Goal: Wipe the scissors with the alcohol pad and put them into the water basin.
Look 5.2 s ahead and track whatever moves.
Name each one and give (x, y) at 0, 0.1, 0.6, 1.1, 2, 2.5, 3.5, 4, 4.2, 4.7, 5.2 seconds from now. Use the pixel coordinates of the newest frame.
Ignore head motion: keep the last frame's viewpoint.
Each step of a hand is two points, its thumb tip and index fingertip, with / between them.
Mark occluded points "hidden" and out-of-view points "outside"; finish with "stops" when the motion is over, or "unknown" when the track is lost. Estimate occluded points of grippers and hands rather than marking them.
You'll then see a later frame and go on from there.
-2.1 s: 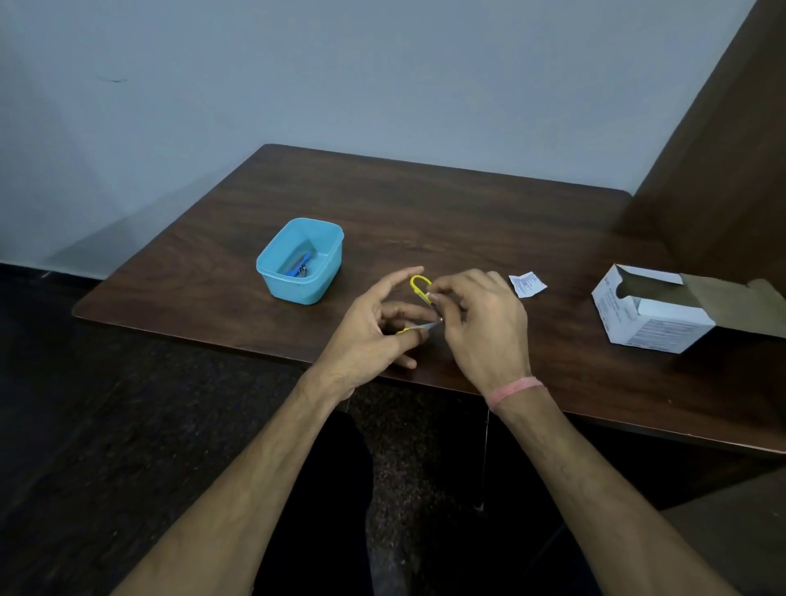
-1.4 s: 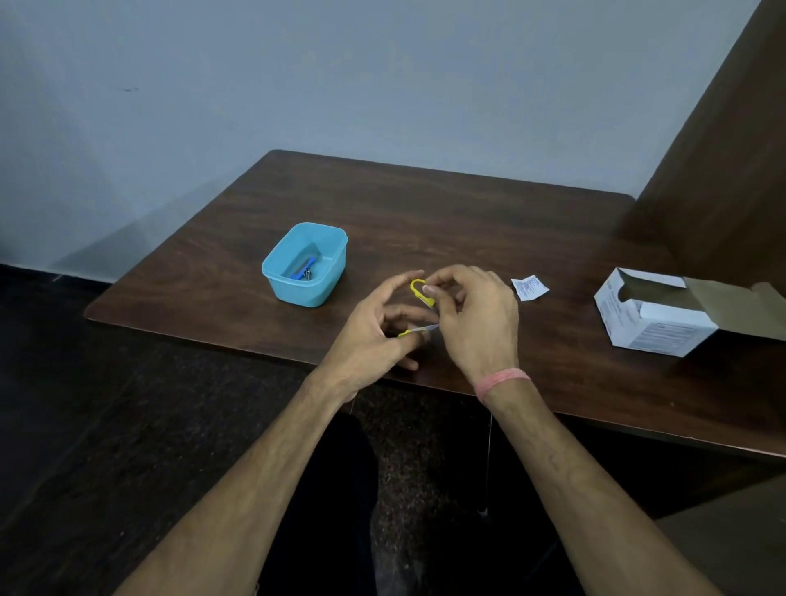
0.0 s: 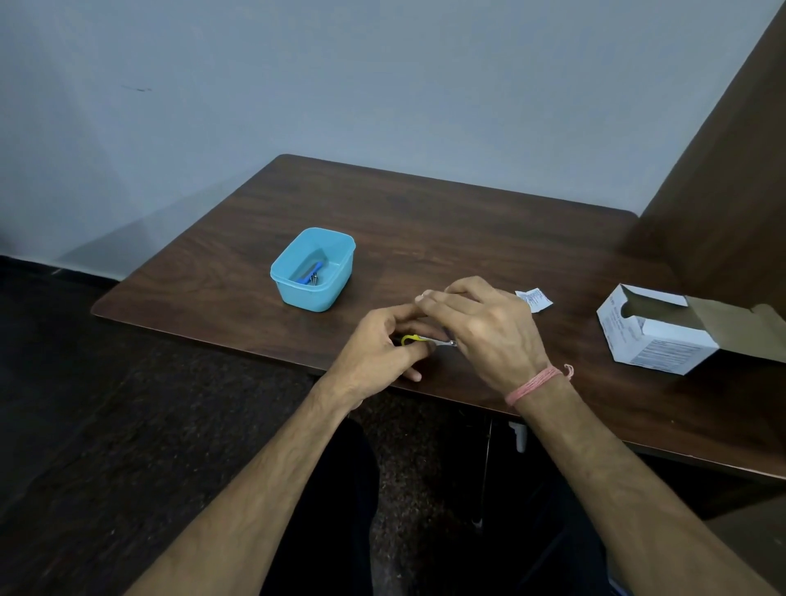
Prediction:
yellow-handled scissors: (429, 339) (429, 338) (431, 320) (429, 319) (430, 312) (423, 303) (419, 309) (436, 325) (431, 330) (423, 323) (412, 308)
small white alcohol pad: hidden (460, 351) hidden hidden hidden hidden hidden hidden hidden (447, 336) (439, 313)
left hand: (430, 342)/(446, 311) (431, 340)/(443, 312) (427, 337)/(435, 305) (431, 331)/(429, 305) (418, 319)/(428, 298) (408, 310)/(417, 293) (418, 300)/(406, 283) (425, 318)/(430, 312) (426, 318)/(428, 314) (418, 316)/(420, 317) (402, 301)/(405, 299)
right hand: (438, 301)/(428, 292) (436, 305)/(430, 295) (464, 319)/(445, 317) (459, 332)/(448, 325) (444, 326)/(435, 321) (432, 320)/(428, 314) (442, 327)/(438, 325) (450, 332)/(446, 331) (446, 333)/(446, 333) (453, 339)/(453, 339) (446, 312)/(447, 314)

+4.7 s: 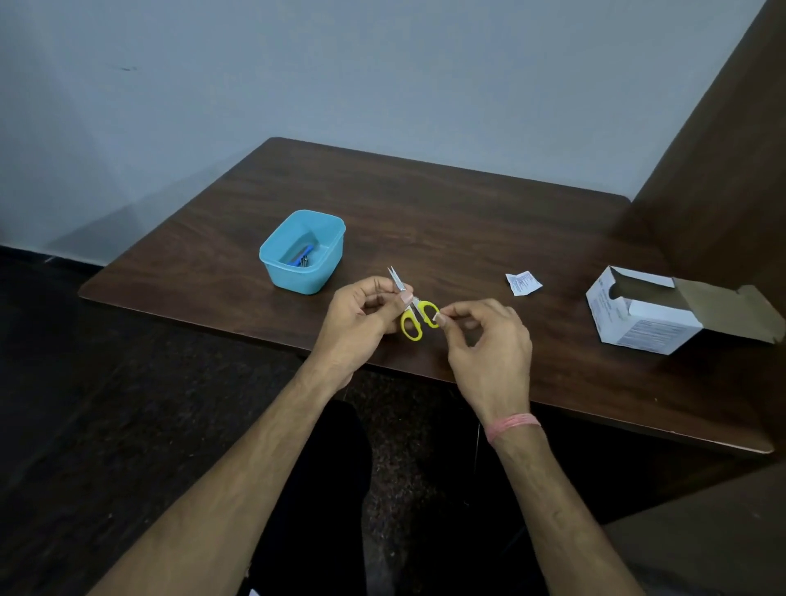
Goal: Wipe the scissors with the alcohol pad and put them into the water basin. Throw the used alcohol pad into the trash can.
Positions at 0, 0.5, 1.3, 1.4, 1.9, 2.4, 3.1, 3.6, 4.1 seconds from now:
yellow-handled scissors: (413, 305) (402, 290) (401, 285) (401, 285) (408, 299) (407, 299) (307, 227) hidden hidden
small white alcohol pad: (436, 317) (428, 294) (421, 292) (421, 292) (440, 286) (431, 306) (446, 307) stops
left hand: (408, 298)/(410, 298) (391, 282)/(395, 281) (387, 285)/(391, 283) (388, 284)/(393, 283) (397, 292)/(399, 298) (404, 289)/(405, 285) (316, 205)/(306, 212) (307, 244)/(292, 235) (452, 323)/(447, 302)
right hand: (443, 320)/(442, 320) (435, 293)/(437, 295) (425, 295)/(428, 292) (425, 296)/(429, 289) (448, 288)/(436, 279) (440, 308)/(429, 301) (453, 306)/(438, 297) (446, 310)/(439, 305) (457, 304)/(459, 304)

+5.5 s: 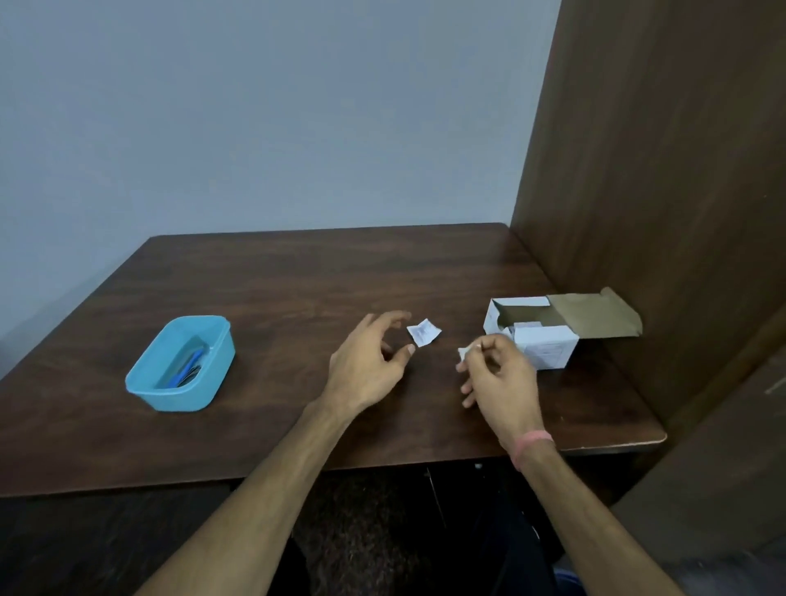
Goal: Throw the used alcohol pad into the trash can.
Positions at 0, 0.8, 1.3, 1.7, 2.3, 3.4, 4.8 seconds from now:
small white alcohol pad: (463, 353) (408, 353) (389, 362) (384, 367) hidden hidden hidden
white printed pad wrapper: (424, 333) (377, 368) (372, 368) (370, 372) (375, 375) (376, 378) (382, 372)
left hand: (413, 346)/(411, 315) (389, 381)/(385, 355) (377, 377)/(370, 350) (377, 380)/(371, 355) (379, 373)/(372, 351) (376, 368)/(377, 352) (385, 375)/(381, 360)
right hand: (472, 355)/(468, 356) (410, 357)/(412, 359) (390, 366)/(386, 364) (387, 369)/(380, 372) (387, 367)/(388, 366) (389, 376)/(387, 371) (395, 378)/(383, 374)

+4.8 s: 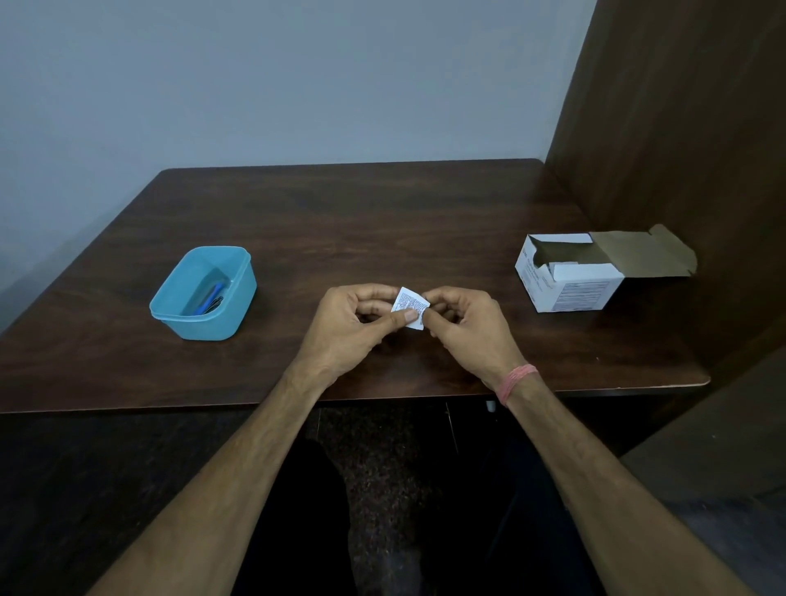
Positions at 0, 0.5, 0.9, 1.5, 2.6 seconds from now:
white printed pad wrapper: (410, 307) (407, 309) (404, 305) (411, 306) (502, 311)
left hand: (413, 310)/(409, 295) (412, 311)/(406, 299) (408, 310)/(404, 300) (413, 317)/(406, 304) (495, 315)/(490, 310)
right hand: (423, 314)/(411, 309) (423, 311)/(411, 303) (421, 310)/(411, 303) (424, 302)/(420, 302) (509, 314)/(512, 301)

